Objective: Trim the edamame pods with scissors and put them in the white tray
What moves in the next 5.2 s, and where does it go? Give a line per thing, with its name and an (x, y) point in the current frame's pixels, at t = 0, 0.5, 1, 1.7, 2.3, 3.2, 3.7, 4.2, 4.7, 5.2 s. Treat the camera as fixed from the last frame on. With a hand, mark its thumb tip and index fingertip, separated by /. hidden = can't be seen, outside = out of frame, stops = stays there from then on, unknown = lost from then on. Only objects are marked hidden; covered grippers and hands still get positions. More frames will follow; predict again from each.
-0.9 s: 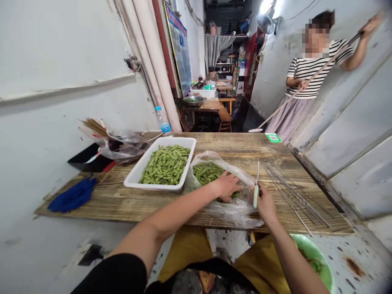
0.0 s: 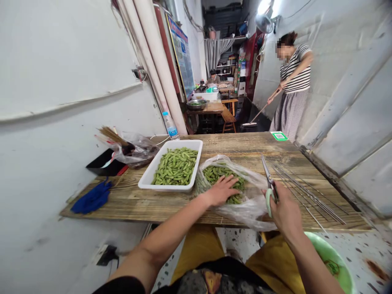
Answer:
scissors with pale green handles: (269, 186) (257, 206) (254, 209) (251, 212) (252, 214) (252, 217) (251, 217) (258, 217) stops
small handful of green edamame pods: hidden hidden (226, 186) (230, 188) (228, 188) (226, 188) (233, 192) (233, 184) (234, 189) (236, 194)
left hand: (227, 193)/(238, 190) (228, 191)/(230, 184) (230, 187)/(231, 184) (233, 186)/(236, 186) (233, 193)/(233, 195) (233, 186)/(232, 187) (235, 187)/(232, 189) (234, 186)/(237, 185) (239, 190)/(240, 190) (240, 195)/(244, 195)
right hand: (267, 190)/(271, 181) (250, 205)/(247, 200) unknown

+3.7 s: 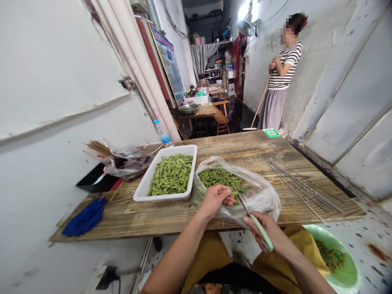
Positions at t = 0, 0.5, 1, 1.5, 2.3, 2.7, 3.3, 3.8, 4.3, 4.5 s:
scissors with pale green handles: (251, 217) (258, 217) (258, 218) (256, 218) (255, 218) (255, 218) (259, 216) (260, 219) stops
small handful of green edamame pods: (231, 194) (231, 185) (233, 190) (235, 195) (228, 191) (229, 192) (226, 188) stops
left hand: (232, 189)/(230, 191) (232, 188)/(235, 186) (237, 191)/(239, 191) (239, 196)/(242, 196) (238, 189)/(236, 190) (239, 192)/(238, 195) (229, 177)/(230, 184) (234, 192)/(235, 196) (235, 189)/(236, 191) (236, 190)/(237, 194)
right hand: (242, 218)/(247, 225) (253, 216)/(250, 220) (251, 219)/(251, 223) (247, 220)/(252, 226) (249, 218)/(246, 220) (248, 219)/(246, 222) (254, 218)/(252, 219) (252, 222)/(254, 224) (250, 222)/(251, 223) (249, 222)/(248, 223)

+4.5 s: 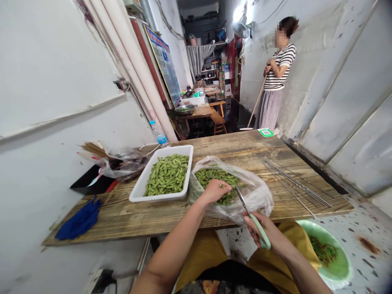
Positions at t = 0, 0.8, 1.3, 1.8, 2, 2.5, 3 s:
small handful of green edamame pods: (224, 186) (225, 188) (226, 188) (227, 190) (227, 192) (208, 181) hidden
left hand: (231, 188)/(232, 192) (234, 188)/(231, 189) (235, 187)/(230, 187) (236, 192)/(231, 192) (236, 192)/(231, 193) (214, 181)/(212, 181) (182, 171)/(183, 164)
right hand: (243, 218)/(242, 219) (243, 215)/(244, 219) (244, 213)/(247, 227) (243, 214)/(246, 225) (243, 212)/(239, 218) (244, 213)/(243, 217) (247, 216)/(245, 220)

